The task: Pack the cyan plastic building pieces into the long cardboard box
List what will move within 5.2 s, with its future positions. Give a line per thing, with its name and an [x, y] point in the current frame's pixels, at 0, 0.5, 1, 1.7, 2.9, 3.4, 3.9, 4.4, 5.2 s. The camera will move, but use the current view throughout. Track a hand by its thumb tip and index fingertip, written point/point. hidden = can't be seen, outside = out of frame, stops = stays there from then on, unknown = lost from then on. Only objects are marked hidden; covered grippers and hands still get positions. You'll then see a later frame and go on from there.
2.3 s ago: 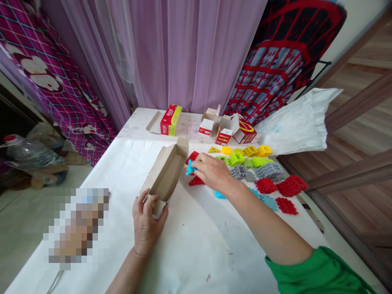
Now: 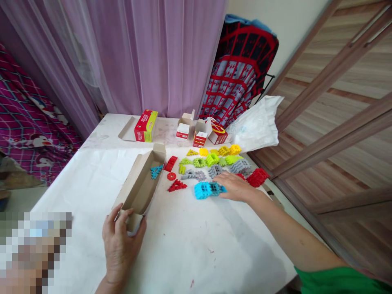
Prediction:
dull cyan square piece stack: [214, 189] [216, 188] [168, 175] [148, 187] [146, 189] [150, 185] stops
dull cyan square piece stack: hidden hidden hidden hidden hidden [215, 190] [215, 190] [216, 191] [148, 191]
right hand: [221, 194]/[213, 185] [219, 195]/[211, 179] [173, 185]/[164, 167] [155, 194]/[150, 186] [152, 197]/[151, 182] [189, 164]/[187, 161] [228, 197]/[221, 190] [220, 198]/[212, 186] [148, 201]/[147, 184]

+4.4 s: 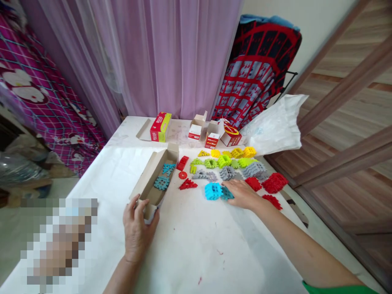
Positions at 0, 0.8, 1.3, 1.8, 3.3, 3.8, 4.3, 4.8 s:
dull cyan square piece stack: [226, 193] [160, 186] [157, 191] [161, 194] stops
dull cyan gear stack: [214, 203] [214, 203] [214, 203] [214, 203] [268, 166] [168, 156] [164, 164] [167, 165]
left hand: [154, 208]/[148, 200] [152, 215]/[147, 201] [151, 217]/[148, 201] [152, 213]/[147, 201] [157, 209]/[149, 195] [151, 214]/[155, 199] [152, 217]/[155, 201] [152, 218]/[156, 201]
right hand: [230, 199]/[222, 187] [160, 195]/[160, 179] [156, 201]/[159, 186] [208, 176]/[206, 174] [269, 178]/[264, 161] [175, 165]/[168, 153] [176, 167]/[165, 162] [174, 162]/[170, 163]

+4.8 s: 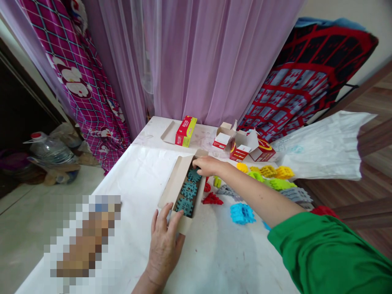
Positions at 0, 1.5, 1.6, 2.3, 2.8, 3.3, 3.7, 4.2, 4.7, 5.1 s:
bright cyan gear stack: [267, 225] [267, 225] [267, 225] [269, 222] [272, 222] [274, 225] [257, 191] [194, 171] stops
left hand: [173, 231]/[181, 214] [177, 227]/[181, 211] [177, 226]/[180, 211] [178, 225]/[181, 211] [178, 225]/[181, 211] [179, 225]/[182, 211] [177, 226]/[181, 211] [174, 229]/[181, 212] stops
right hand: [199, 172]/[194, 171] [248, 217]/[234, 195] [248, 223]/[236, 196] [277, 233]/[262, 211] [274, 232]/[265, 213] [276, 233]/[264, 216] [255, 201]/[246, 178] [194, 178]/[192, 162] [194, 180]/[190, 159] [216, 172]/[209, 161]

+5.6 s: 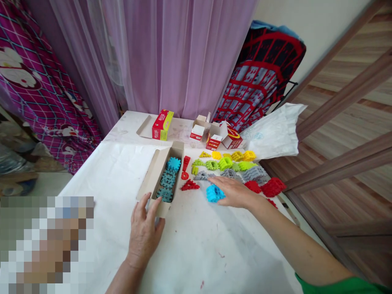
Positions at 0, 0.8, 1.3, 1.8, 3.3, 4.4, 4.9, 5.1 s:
bright cyan square piece stack: [214, 193] [203, 170] [168, 175] [167, 176] stops
bright cyan square piece stack: hidden [210, 196] [210, 196] [210, 196] [183, 177] [166, 192] stops
right hand: [218, 202]/[206, 180] [202, 179]/[198, 158] [171, 182]/[165, 163] [171, 176]/[168, 159] [182, 188]/[179, 164] [198, 174]/[195, 171] [217, 203]/[209, 191] [216, 202]/[209, 190]

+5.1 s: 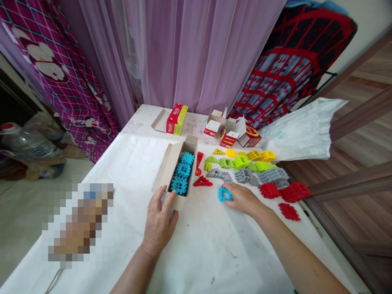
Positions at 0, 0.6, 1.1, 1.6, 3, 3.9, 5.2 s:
long blue cardboard box: [179, 171] [178, 171] [179, 171] [178, 171] [168, 174] [168, 171] [172, 176]
cyan square frame piece: [225, 194] [219, 172] [188, 156] [186, 162] [186, 173] stops
left hand: [170, 208]/[175, 192] [171, 208]/[175, 191] [169, 209]/[175, 192] [169, 209]/[175, 192] [134, 182]/[124, 172] [149, 180]/[143, 169] [129, 170]/[132, 161]
right hand: [229, 201]/[221, 188] [220, 180]/[216, 167] [189, 160]/[189, 150] [185, 171]/[184, 160] [202, 165]/[197, 163] [196, 170]/[188, 156] [200, 155]/[195, 155]

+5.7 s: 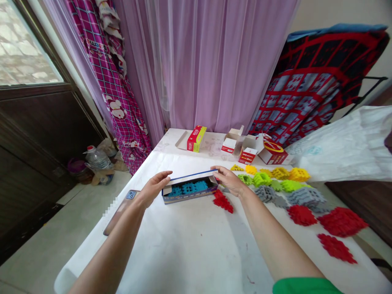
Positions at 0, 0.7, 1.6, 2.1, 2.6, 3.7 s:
long blue cardboard box: [189, 186] [190, 187] [192, 186] [194, 185] [177, 166] [211, 148]
left hand: [173, 178]/[172, 173] [175, 192]/[177, 182] [176, 198]/[183, 187] [181, 195]/[185, 178] [173, 170]/[169, 159] [212, 150]/[204, 143]
right hand: [211, 173]/[209, 169] [213, 185]/[207, 178] [210, 190]/[205, 179] [212, 188]/[210, 176] [237, 188]/[236, 180] [248, 191]/[246, 181]

